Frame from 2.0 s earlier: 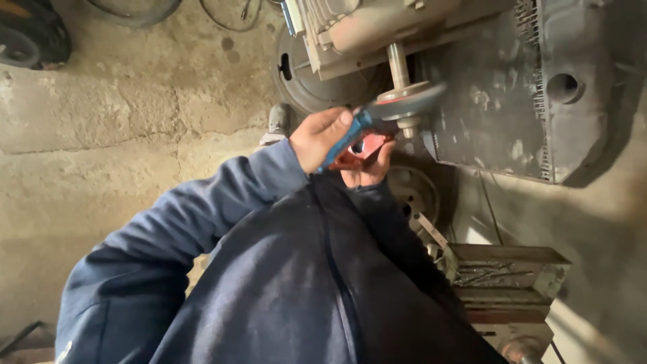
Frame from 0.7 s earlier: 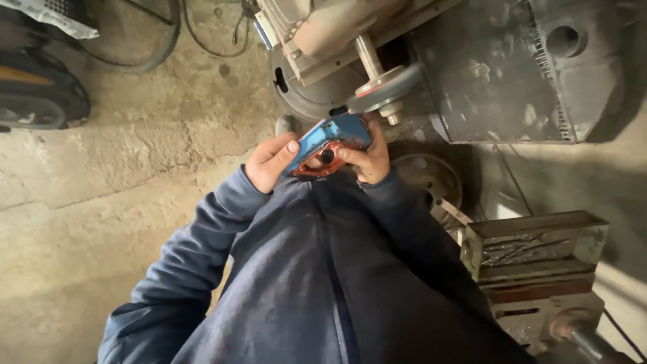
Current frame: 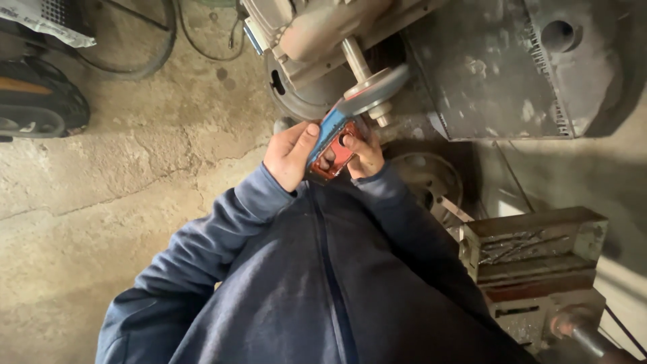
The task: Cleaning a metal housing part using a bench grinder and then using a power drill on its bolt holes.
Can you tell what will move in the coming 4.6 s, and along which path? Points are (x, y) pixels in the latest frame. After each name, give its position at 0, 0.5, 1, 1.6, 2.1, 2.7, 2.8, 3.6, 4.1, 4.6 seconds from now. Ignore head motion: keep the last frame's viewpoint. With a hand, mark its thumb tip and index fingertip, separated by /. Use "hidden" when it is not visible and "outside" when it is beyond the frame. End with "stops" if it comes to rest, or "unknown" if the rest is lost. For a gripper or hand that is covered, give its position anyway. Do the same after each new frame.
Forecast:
blue and red square metal housing: (334, 144) (330, 140) (328, 138) (334, 138) (334, 139) (329, 137) (324, 139) (306, 141) (326, 137) (348, 148)
left hand: (312, 127)/(331, 134) (308, 117)/(327, 132) (308, 118)/(327, 133) (316, 112)/(333, 134) (311, 80)/(347, 107) (288, 133)/(307, 135) (281, 134)/(301, 141) (260, 116)/(290, 106) (283, 107)/(308, 103) (307, 114)/(330, 115)
right hand: (345, 140)/(341, 111) (345, 134)/(340, 110) (344, 134)/(337, 110) (347, 134)/(343, 108) (357, 126)/(346, 112) (360, 140)/(341, 121) (361, 148)/(338, 128) (355, 142)/(325, 120) (377, 150)/(348, 111) (410, 160)/(375, 123)

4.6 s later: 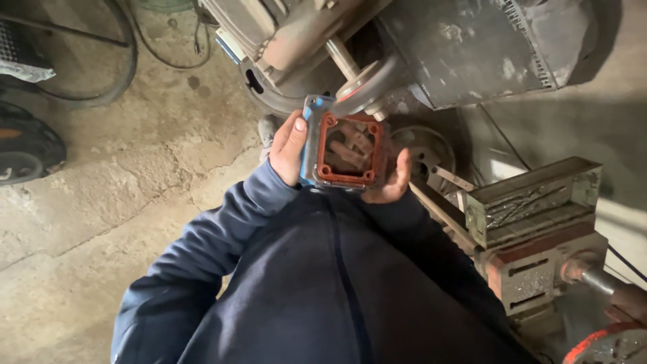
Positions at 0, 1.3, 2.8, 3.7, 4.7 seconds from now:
blue and red square metal housing: (346, 146) (348, 148) (309, 170) (349, 146) (320, 135)
left hand: (300, 119)/(322, 114) (305, 121)/(327, 119) (257, 187)/(281, 160) (309, 123)/(325, 120) (283, 122)/(297, 113)
right hand: (410, 147)/(367, 114) (423, 148)/(376, 122) (387, 141)/(331, 132) (426, 143)/(375, 112) (403, 113)/(346, 94)

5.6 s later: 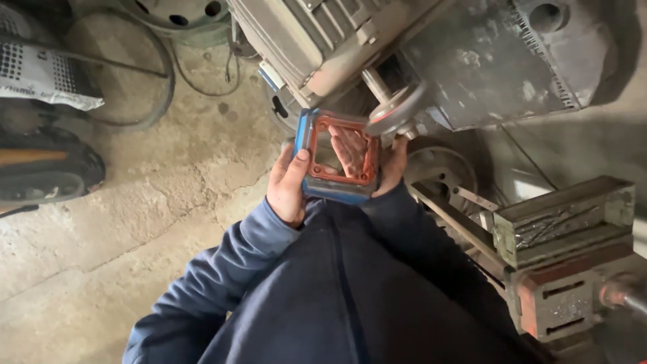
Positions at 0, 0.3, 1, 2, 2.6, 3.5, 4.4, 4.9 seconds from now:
blue and red square metal housing: (340, 156) (361, 156) (322, 187) (363, 175) (362, 157) (341, 156) (344, 154) (340, 166)
left hand: (305, 150)/(317, 142) (326, 154)/(334, 145) (279, 200)/(293, 168) (323, 168)/(346, 163) (328, 147)/(345, 148) (309, 157)/(325, 146) (316, 158)/(330, 150) (303, 186)/(321, 170)
right hand: (410, 131)/(353, 120) (421, 135)/(369, 123) (394, 129)/(325, 133) (436, 156)/(373, 140) (431, 140)/(379, 125) (400, 121)/(345, 120) (397, 118)/(350, 118) (397, 125)/(339, 123)

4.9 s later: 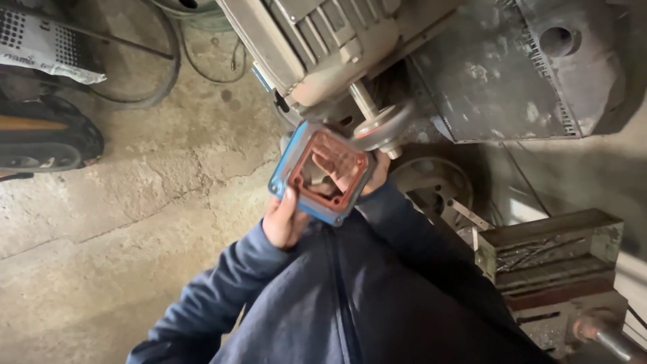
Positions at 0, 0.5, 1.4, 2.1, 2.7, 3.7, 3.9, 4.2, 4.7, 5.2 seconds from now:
blue and red square metal housing: (322, 173) (311, 214) (348, 171) (333, 155) (271, 217) (265, 234) (260, 236) (285, 214) (317, 185) (342, 179)
left hand: (282, 190)/(303, 175) (277, 196)/(290, 160) (310, 131)/(320, 129) (286, 136)/(291, 130) (241, 212)/(271, 182) (202, 201)/(252, 202) (193, 228)/(243, 206) (228, 196)/(262, 170) (264, 163)/(283, 147) (298, 146)/(317, 143)
right hand: (384, 138)/(326, 129) (364, 150)/(306, 159) (412, 155)/(366, 132) (390, 126)/(341, 115) (295, 239)/(265, 197) (319, 239)/(301, 202) (316, 247)/(307, 196) (342, 192)/(305, 176) (363, 145)/(319, 145) (387, 147)/(337, 138)

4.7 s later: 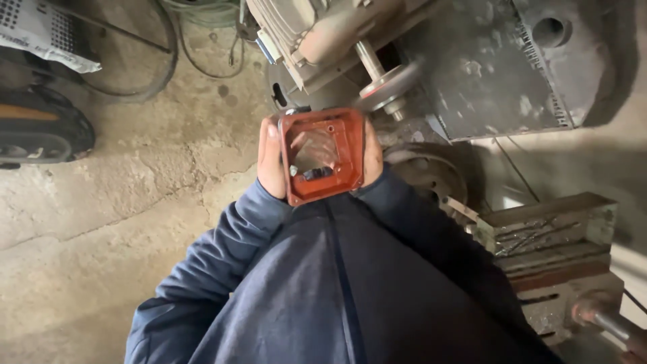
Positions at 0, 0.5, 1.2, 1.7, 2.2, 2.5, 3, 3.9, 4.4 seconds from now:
blue and red square metal housing: (321, 155) (347, 147) (373, 152) (310, 149) (305, 177) (334, 154) (287, 196) (122, 302) outside
left hand: (270, 126)/(290, 114) (305, 110)/(324, 109) (335, 109)/(351, 109) (257, 125)/(276, 110) (277, 148)/(292, 134) (296, 130)/(313, 120) (272, 201)/(278, 158) (135, 316)/(121, 346) outside
right hand: (368, 117)/(323, 118) (392, 116)/(343, 108) (422, 131)/(383, 115) (359, 114)/(324, 111) (340, 132)/(304, 143) (385, 147)/(345, 136) (333, 198)/(307, 171) (296, 53)/(280, 55) (167, 115)/(163, 95)

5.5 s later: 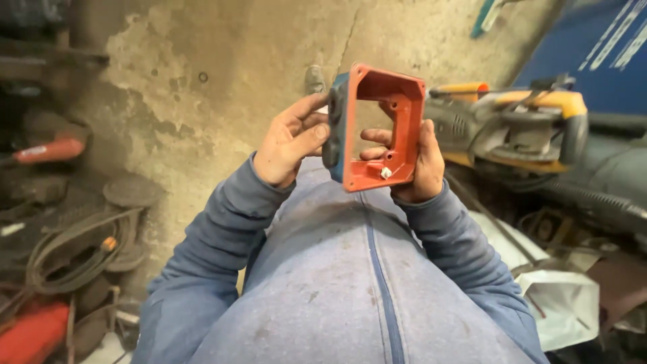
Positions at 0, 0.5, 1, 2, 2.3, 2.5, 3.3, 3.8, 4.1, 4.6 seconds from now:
blue and red square metal housing: (377, 128) outside outside hidden hidden hidden hidden hidden hidden hidden
left hand: (322, 130)/(335, 97) outside outside unknown
right hand: (431, 122)/(385, 107) outside outside unknown

